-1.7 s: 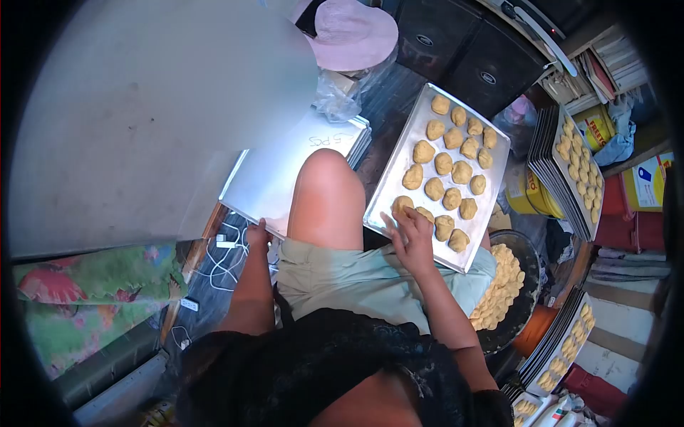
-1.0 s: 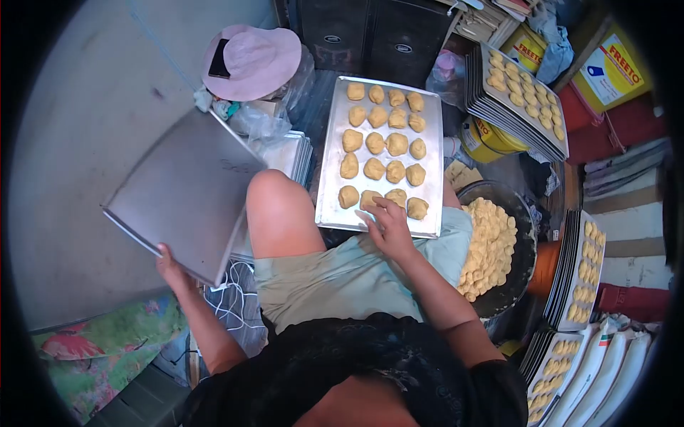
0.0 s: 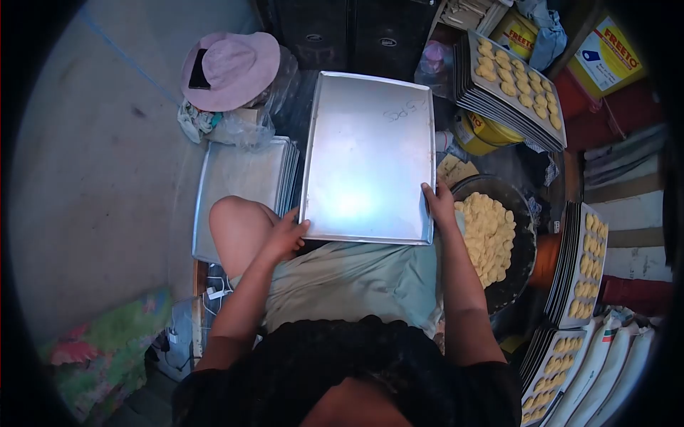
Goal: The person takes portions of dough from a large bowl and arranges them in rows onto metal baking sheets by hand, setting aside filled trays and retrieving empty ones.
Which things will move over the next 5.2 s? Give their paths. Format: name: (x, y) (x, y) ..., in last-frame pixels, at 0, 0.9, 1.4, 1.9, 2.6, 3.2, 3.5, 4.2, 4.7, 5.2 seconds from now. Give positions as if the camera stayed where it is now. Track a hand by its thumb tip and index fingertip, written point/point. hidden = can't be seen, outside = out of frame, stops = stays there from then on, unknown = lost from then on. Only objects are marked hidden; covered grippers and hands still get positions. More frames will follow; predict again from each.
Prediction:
bunch of dough portions: (477, 269) (477, 269) (477, 269) (477, 269) (477, 269) (477, 269) (480, 233) (471, 240) (468, 245) (457, 258)
left hand: (302, 221)/(297, 213) (304, 215)/(294, 193) (482, 206)/(488, 190) (473, 210)/(469, 206) (465, 199)/(459, 197) (465, 206)/(451, 204) (475, 215)/(464, 203) (460, 238)/(447, 233) (469, 244)/(454, 236) (447, 263)/(451, 251)
right hand: (424, 186)/(431, 168) (354, 140)/(376, 118) (467, 250)/(481, 253) (483, 217)/(495, 215) (474, 206)/(487, 202) (466, 244)/(476, 238) (443, 240)/(455, 232) (460, 236)/(458, 239) (454, 265)/(460, 253) (434, 274)/(457, 263)

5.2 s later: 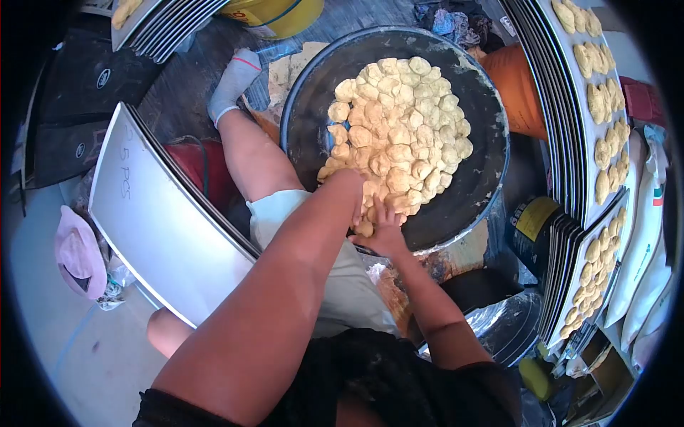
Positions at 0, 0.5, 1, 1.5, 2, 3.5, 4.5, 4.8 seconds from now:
bunch of dough portions: (363, 205) (373, 183) (188, 231) (167, 240) (177, 248) stops
dough portion: hidden hidden hidden (129, 266) (94, 212) (99, 210) stops
dough portion: hidden hidden hidden hidden (100, 217) (110, 156) stops
left hand: (350, 226)/(363, 182) (358, 191)/(373, 159) (167, 323)/(120, 256) (133, 279)/(123, 256) (93, 219)/(88, 214) (117, 249)/(107, 232) (115, 242)/(109, 238) (108, 231)/(102, 221)
right hand: (352, 239)/(377, 196) (373, 195)/(390, 173) (181, 321)/(124, 307) (127, 256)/(114, 228) (96, 212)/(96, 201) (118, 157)/(112, 134) (132, 254)/(128, 245) (142, 244)/(133, 232)

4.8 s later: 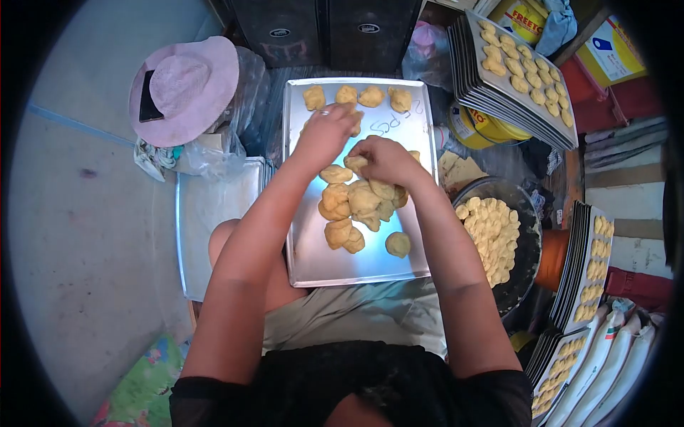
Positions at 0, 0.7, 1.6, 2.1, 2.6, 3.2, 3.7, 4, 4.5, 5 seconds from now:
bunch of dough portions: (357, 207) (357, 207) (357, 207) (357, 207) (357, 207) (359, 211) (368, 228) (355, 234) (353, 242) (364, 265)
left hand: (352, 129)/(358, 117) (375, 142)/(382, 126) (313, 183)/(308, 162) (320, 166)/(307, 162) (321, 175)/(315, 160) (393, 200)/(392, 189) (349, 204)/(347, 192) (329, 221)/(319, 208) (337, 230)/(338, 214) (366, 221)/(364, 202)
right hand: (362, 172)/(354, 155) (396, 153)/(395, 144) (340, 178)/(336, 159) (383, 180)/(381, 168) (407, 156)/(412, 150) (403, 171)/(412, 157) (408, 172)/(419, 161) (371, 219)/(369, 203) (360, 236)/(360, 217) (403, 222)/(410, 207)

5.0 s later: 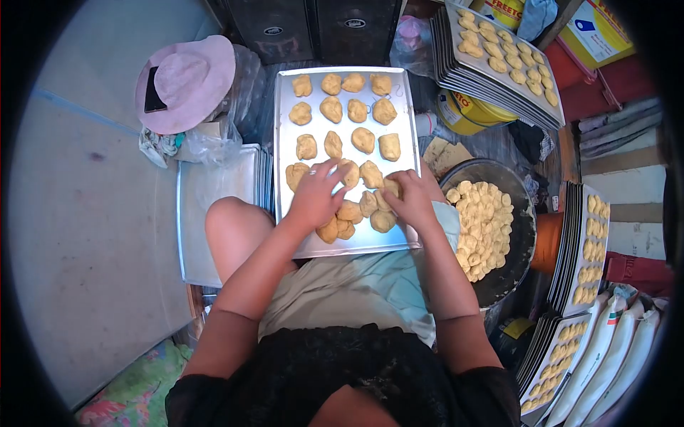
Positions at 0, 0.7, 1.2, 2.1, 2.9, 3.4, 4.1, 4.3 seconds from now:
left hand: (347, 188)/(345, 171) (350, 197)/(360, 183) (343, 173)/(345, 162) (325, 155)/(317, 140) (310, 186)/(305, 169) (316, 152)/(307, 135) (339, 138)/(334, 120) (340, 147)/(337, 132)
right hand: (384, 191)/(391, 178) (389, 193)/(399, 176) (389, 155)/(397, 135) (385, 156)/(391, 140) (382, 182)/(395, 170) (379, 152)/(386, 132) (364, 148)/(365, 126) (357, 145)/(359, 130)

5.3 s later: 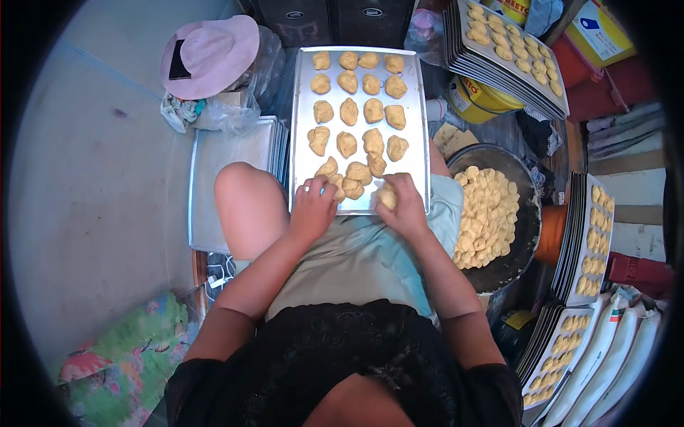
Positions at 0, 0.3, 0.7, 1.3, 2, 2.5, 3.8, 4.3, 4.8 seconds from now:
left hand: (335, 204)/(333, 191) (327, 190)/(322, 181) (333, 188)/(334, 175) (325, 190)/(322, 176) (354, 194)/(351, 181) (368, 198)/(378, 183) (325, 153)/(319, 132) (343, 200)/(355, 185) (316, 160)/(309, 143)
right hand: (379, 203)/(384, 178) (460, 194)/(476, 180) (378, 180)/(372, 164) (359, 199)/(347, 176) (372, 195)/(384, 171) (398, 185)/(399, 168) (372, 158)/(370, 133) (375, 195)/(372, 175) (396, 155)/(411, 131)

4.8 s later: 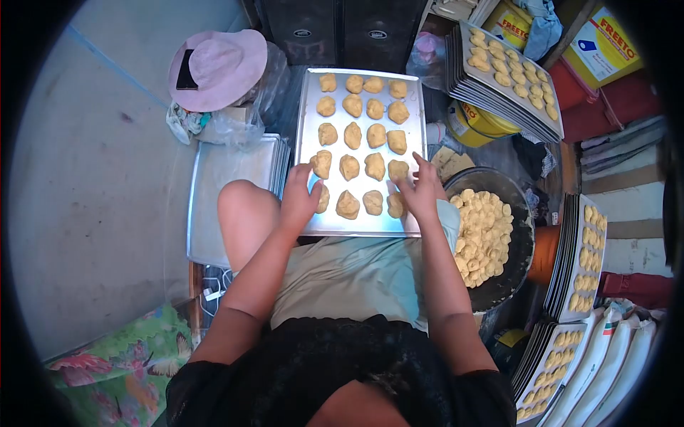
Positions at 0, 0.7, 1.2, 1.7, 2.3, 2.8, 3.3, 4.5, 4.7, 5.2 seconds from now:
plain metal baking sheet: (229, 188) (229, 188) (229, 188) (229, 188) (229, 188) (229, 188) (234, 204) (218, 206) (195, 207) (190, 136)
left hand: (320, 182)/(314, 165) (330, 141)/(329, 125) (325, 147)/(322, 131) (323, 147)/(321, 130) (350, 146)/(350, 131) (211, 187)/(206, 179) (226, 253)/(238, 257) (207, 262)/(214, 258) (180, 255)/(185, 246) (193, 254)/(182, 229)
right hand: (397, 179)/(412, 157) (422, 135)/(421, 124) (415, 146)/(413, 132) (428, 132)/(436, 118) (389, 143)/(388, 124) (360, 177)/(359, 152) (240, 204)/(230, 190) (302, 203)/(298, 189) (305, 203)/(301, 189) (287, 184)/(279, 167)

